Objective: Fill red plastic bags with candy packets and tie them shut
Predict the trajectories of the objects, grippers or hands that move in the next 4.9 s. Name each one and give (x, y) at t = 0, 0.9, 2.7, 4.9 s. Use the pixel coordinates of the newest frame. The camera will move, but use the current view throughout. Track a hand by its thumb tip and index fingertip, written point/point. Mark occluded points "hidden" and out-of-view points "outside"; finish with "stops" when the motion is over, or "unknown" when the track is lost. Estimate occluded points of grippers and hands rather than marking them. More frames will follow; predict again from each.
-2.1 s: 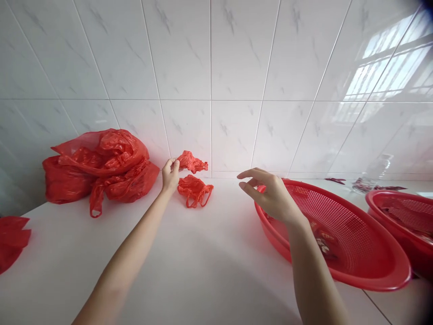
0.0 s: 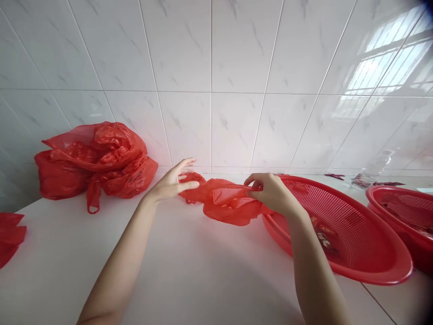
red plastic bag: (229, 202) hidden (216, 216) (215, 217)
handful of candy packets: (323, 235) (323, 235) (323, 235) (299, 218)
right hand: (251, 193)/(245, 188) (248, 203)/(228, 188) (238, 223)/(232, 216) (295, 231)/(303, 198)

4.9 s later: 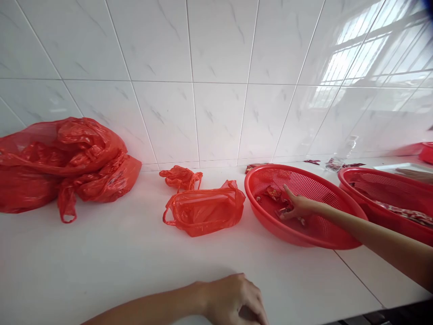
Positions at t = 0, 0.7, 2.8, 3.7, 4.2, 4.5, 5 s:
handful of candy packets: (282, 202) (270, 198) (269, 207) (207, 196) (199, 208) (198, 212) (198, 212)
red and gold candy packet: hidden hidden hidden hidden (208, 192) (210, 195) (197, 186)
left hand: outside (264, 323)/(263, 324) (262, 321)/(267, 322) (198, 238)/(195, 238) (188, 233)/(178, 233) (190, 224)/(184, 230) (202, 195)/(200, 177)
right hand: (279, 215)/(286, 184) (263, 205)/(272, 182) (276, 220)/(271, 211) (204, 207)/(204, 198) (201, 200)/(205, 197) (212, 204)/(204, 197) (203, 196)/(195, 176)

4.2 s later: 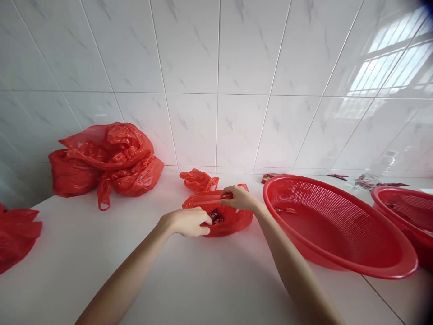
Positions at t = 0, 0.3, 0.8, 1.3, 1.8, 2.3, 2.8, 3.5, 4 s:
red and gold candy packet: (227, 196) (228, 199) (219, 189) (220, 186) (224, 188) (223, 181) (220, 190) (224, 193) (223, 193)
left hand: (206, 232)/(198, 232) (209, 225)/(203, 229) (222, 198)/(220, 181) (218, 184)/(221, 186) (218, 186)/(221, 186) (215, 183)/(216, 187) (219, 186)/(221, 186) (219, 185)/(213, 196) (216, 186)/(216, 192)
right hand: (220, 204)/(223, 201) (230, 208)/(223, 201) (224, 198)/(217, 179) (227, 185)/(230, 182) (228, 180)/(227, 184) (227, 181)/(221, 180) (222, 201)/(224, 197) (228, 190)/(231, 194) (229, 184)/(229, 190)

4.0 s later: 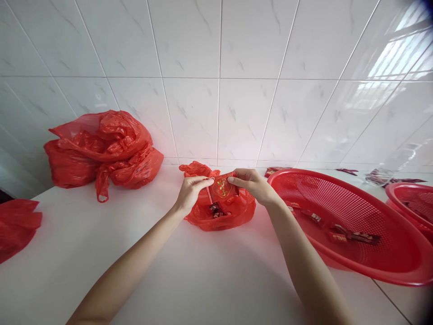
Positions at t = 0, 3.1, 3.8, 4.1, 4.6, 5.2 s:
red plastic bag: (221, 211) (220, 211) (220, 215) (219, 212) (218, 205) (214, 195)
red and gold candy packet: (222, 188) (218, 210) (218, 210) (218, 210) hidden hidden
small red candy packet with white logo: hidden (290, 199) (230, 216) (230, 216) hidden hidden
left hand: (215, 180)/(215, 187) (215, 252)/(204, 250) (212, 258)/(228, 246) (210, 255)/(225, 245) (191, 230)/(204, 225) (180, 177)/(188, 176)
right hand: (228, 178)/(229, 185) (284, 195)/(289, 199) (235, 197)/(228, 197) (244, 212)/(239, 215) (255, 190)/(242, 183) (260, 160)/(257, 155)

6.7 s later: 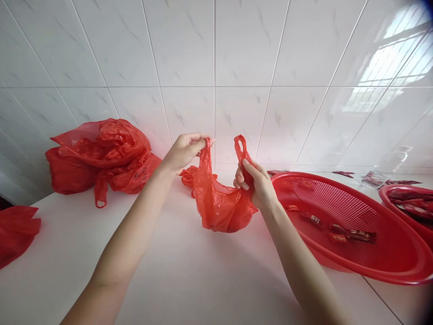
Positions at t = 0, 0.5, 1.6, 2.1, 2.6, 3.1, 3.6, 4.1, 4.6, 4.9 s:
red plastic bag: (223, 204) (225, 214) (226, 215) (231, 210) (234, 207) (222, 210) (215, 207) (215, 204) (208, 196) (206, 199)
left hand: (215, 139)/(215, 145) (228, 158)/(233, 155) (229, 175)/(232, 167) (227, 195)/(235, 193) (225, 185)/(227, 175) (228, 184)/(231, 176) (219, 171)/(223, 177) (207, 172)/(205, 176) (197, 167)/(193, 172) (214, 167)/(218, 174)
right hand: (243, 160)/(242, 169) (228, 179)/(224, 180) (232, 166)/(232, 190) (236, 164)/(227, 176) (237, 165)/(226, 175) (231, 168)/(224, 174) (228, 172)/(219, 167) (238, 186)/(241, 198) (229, 184)/(235, 197) (221, 178)/(217, 188)

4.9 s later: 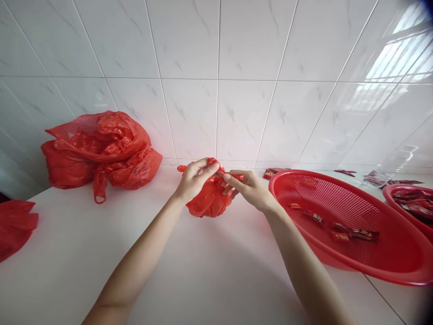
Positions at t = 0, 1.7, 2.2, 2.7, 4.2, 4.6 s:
red plastic bag: (209, 196) hidden hidden (13, 247) stops
red plastic bag: (193, 172) (193, 172) (193, 172) (193, 172) (230, 233) (237, 230)
right hand: (225, 175)/(220, 185) (269, 160)/(262, 161) (334, 151)/(321, 150) (361, 165)/(349, 166) (244, 214)/(244, 209) (251, 212)/(253, 201)

